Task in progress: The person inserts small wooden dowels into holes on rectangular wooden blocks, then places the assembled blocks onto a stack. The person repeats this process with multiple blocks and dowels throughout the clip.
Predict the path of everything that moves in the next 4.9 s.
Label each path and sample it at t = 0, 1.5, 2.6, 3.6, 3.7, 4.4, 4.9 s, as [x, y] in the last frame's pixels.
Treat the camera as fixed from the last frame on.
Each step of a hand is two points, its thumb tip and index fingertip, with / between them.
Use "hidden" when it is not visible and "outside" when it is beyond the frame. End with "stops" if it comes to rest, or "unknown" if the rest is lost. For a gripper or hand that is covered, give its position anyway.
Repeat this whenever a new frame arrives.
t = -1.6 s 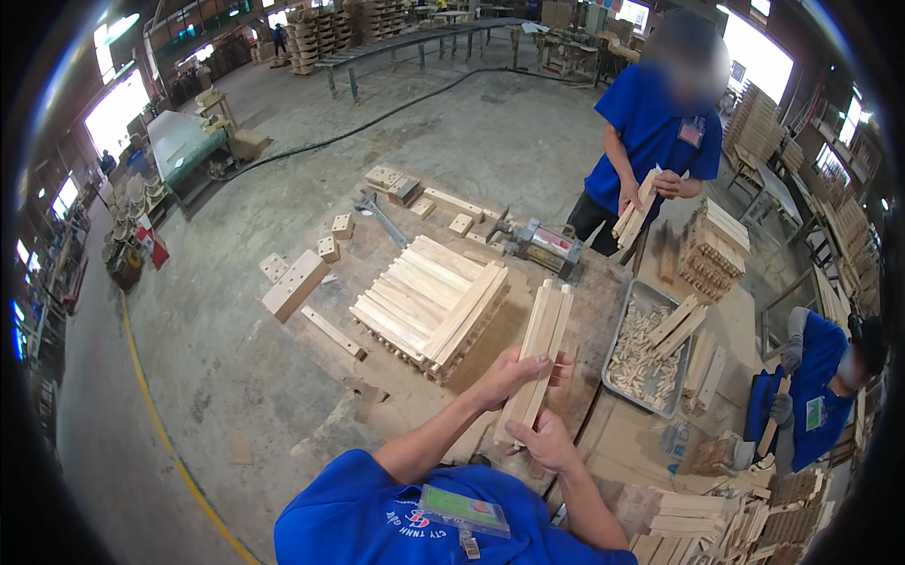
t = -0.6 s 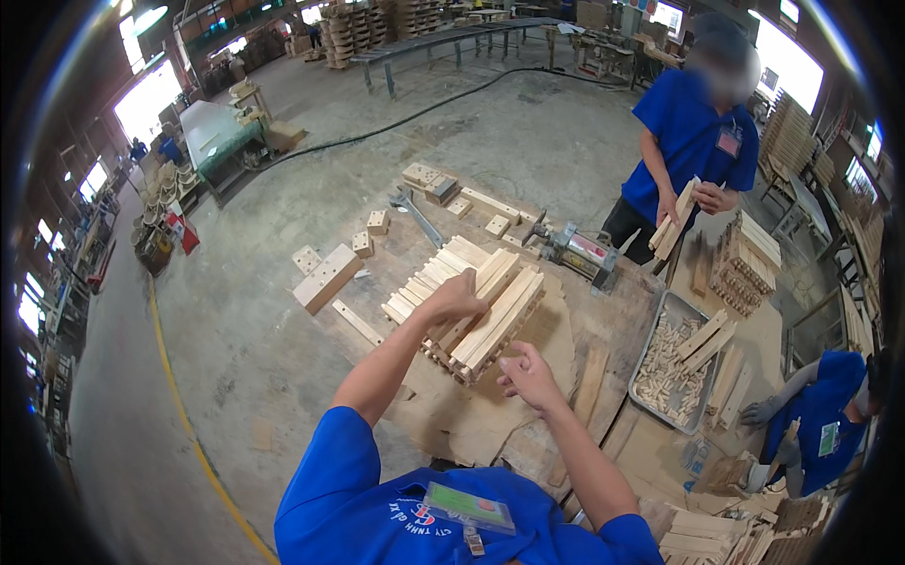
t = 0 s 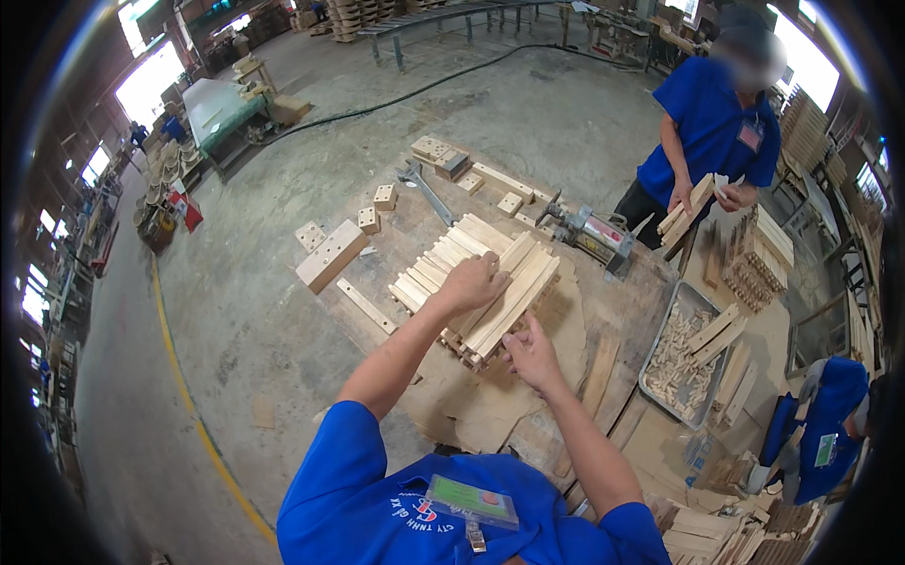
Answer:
pair of drilled wooden bars: [733, 374] [745, 375] [663, 364] [654, 369] [655, 376] [648, 399] [605, 391]
left hand: [506, 273]/[491, 261] [491, 308]/[488, 295] [651, 354]/[645, 344] [616, 363]/[625, 340] [619, 373]/[627, 346] [615, 423]/[616, 369] [576, 405]/[574, 379]
right hand: [502, 337]/[525, 311] [721, 395]/[727, 409] [614, 423]/[623, 413] [605, 395]/[604, 380] [603, 399]/[598, 386] [568, 407]/[586, 388] [637, 393]/[641, 388]

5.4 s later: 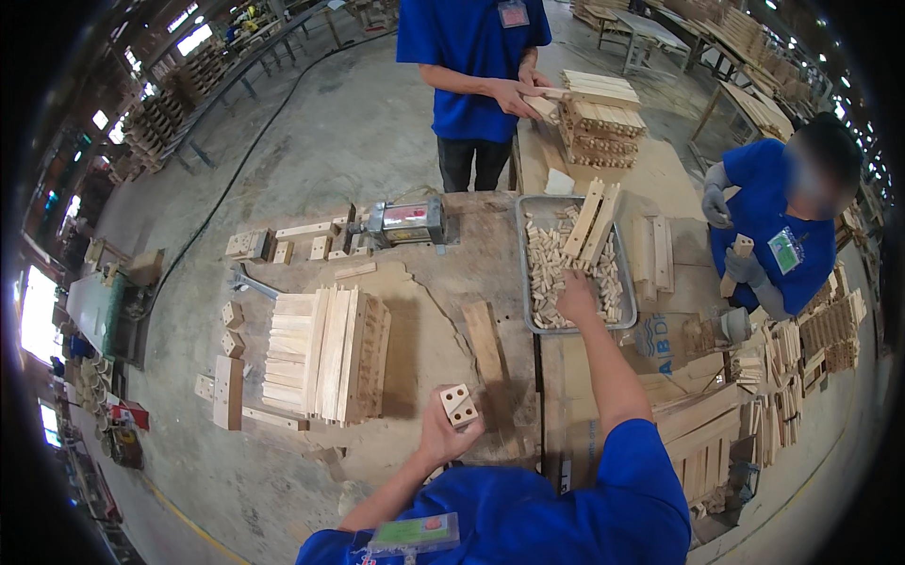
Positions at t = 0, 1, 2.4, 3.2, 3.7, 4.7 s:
pair of drilled wooden bars: [458, 405] [461, 413] [488, 410] stops
handful of small wooden dowels: hidden [573, 305] [490, 398] [498, 386] [472, 400] [484, 399]
left hand: [479, 416]/[464, 395] [481, 424]/[463, 397] [496, 426]/[484, 394] stops
right hand: [559, 294]/[563, 271] [569, 285]/[565, 283] [490, 404]/[488, 395] [503, 392]/[491, 385] [476, 404]/[472, 397] [479, 406]/[475, 390]

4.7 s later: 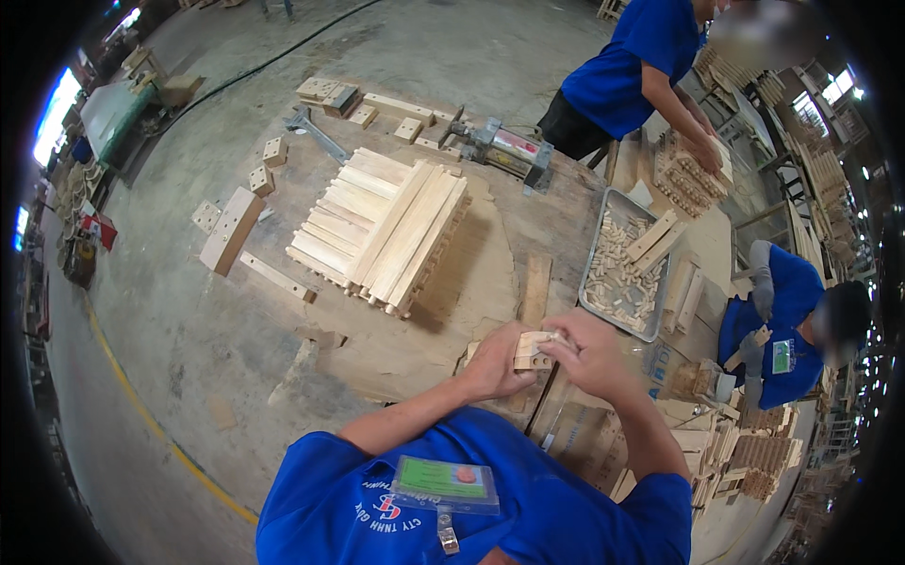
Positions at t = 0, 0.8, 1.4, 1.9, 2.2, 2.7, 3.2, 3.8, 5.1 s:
pair of drilled wooden bars: [533, 350] [528, 347] [528, 348] [529, 350] [526, 346] [527, 345] [531, 345] [531, 346] [540, 323]
flat wooden striking stick: [534, 299] [534, 299] [534, 299] [534, 299] [534, 299] [534, 299] [534, 299] [534, 299] [580, 340]
handful of small wooden dowels: [557, 339] [573, 359] [551, 357] [549, 357] [592, 356] [596, 359] [545, 361] [537, 356] hidden
left hand: [533, 370]/[535, 335] [532, 368]/[531, 332] [533, 366]/[534, 330] [535, 369]/[536, 332] [532, 367]/[531, 330] [532, 366]/[536, 329] [536, 364]/[535, 328] [539, 364]/[535, 326] [547, 338]/[544, 306]
right hand: [548, 345]/[554, 327] [567, 357]/[569, 352] [554, 363]/[552, 355] [551, 365]/[551, 357] [582, 361]/[580, 349] [587, 369]/[586, 352] [555, 370]/[552, 355] [541, 364]/[548, 352] [595, 418]/[611, 389]

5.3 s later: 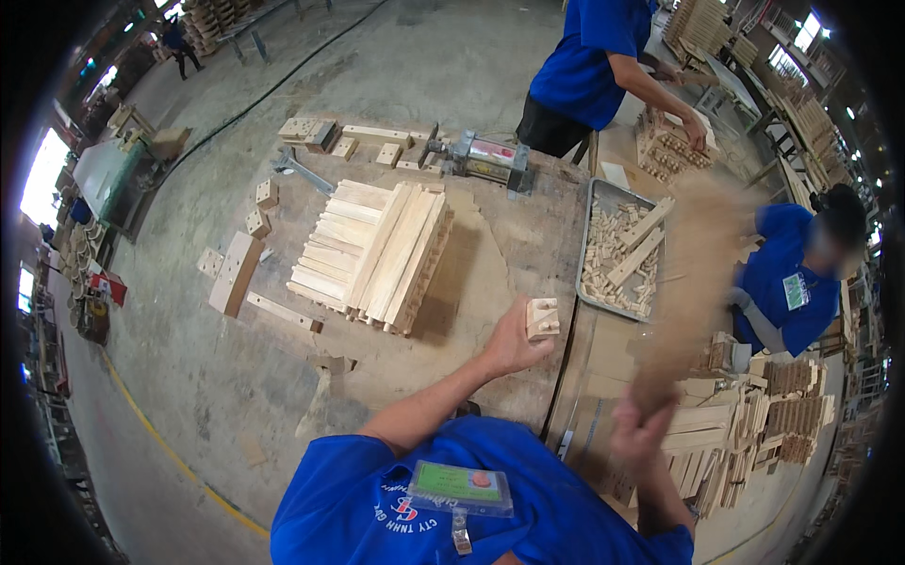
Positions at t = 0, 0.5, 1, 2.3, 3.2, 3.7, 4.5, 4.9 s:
pair of drilled wooden bars: [540, 319] [510, 332] [513, 356] [511, 351] [513, 353] [530, 348] [542, 343] [545, 345]
flat wooden striking stick: [686, 297] [541, 313] [509, 319] stops
handful of small wooden dowels: hidden hidden hidden hidden [633, 285] [609, 308] [561, 337] [559, 336]
left hand: [548, 337]/[539, 306] [498, 280]/[511, 297] [486, 341]/[491, 358] [529, 366]/[520, 329] [530, 367]/[520, 330] [539, 363]/[534, 325] [546, 364]/[541, 326] [544, 364]/[542, 332]
right hand: [609, 402]/[628, 384] [542, 366]/[562, 343] [508, 362]/[528, 334] [615, 293]/[611, 294] [642, 268]/[636, 266] [619, 286]/[616, 283] [566, 342]/[565, 334] [562, 341]/[564, 337]

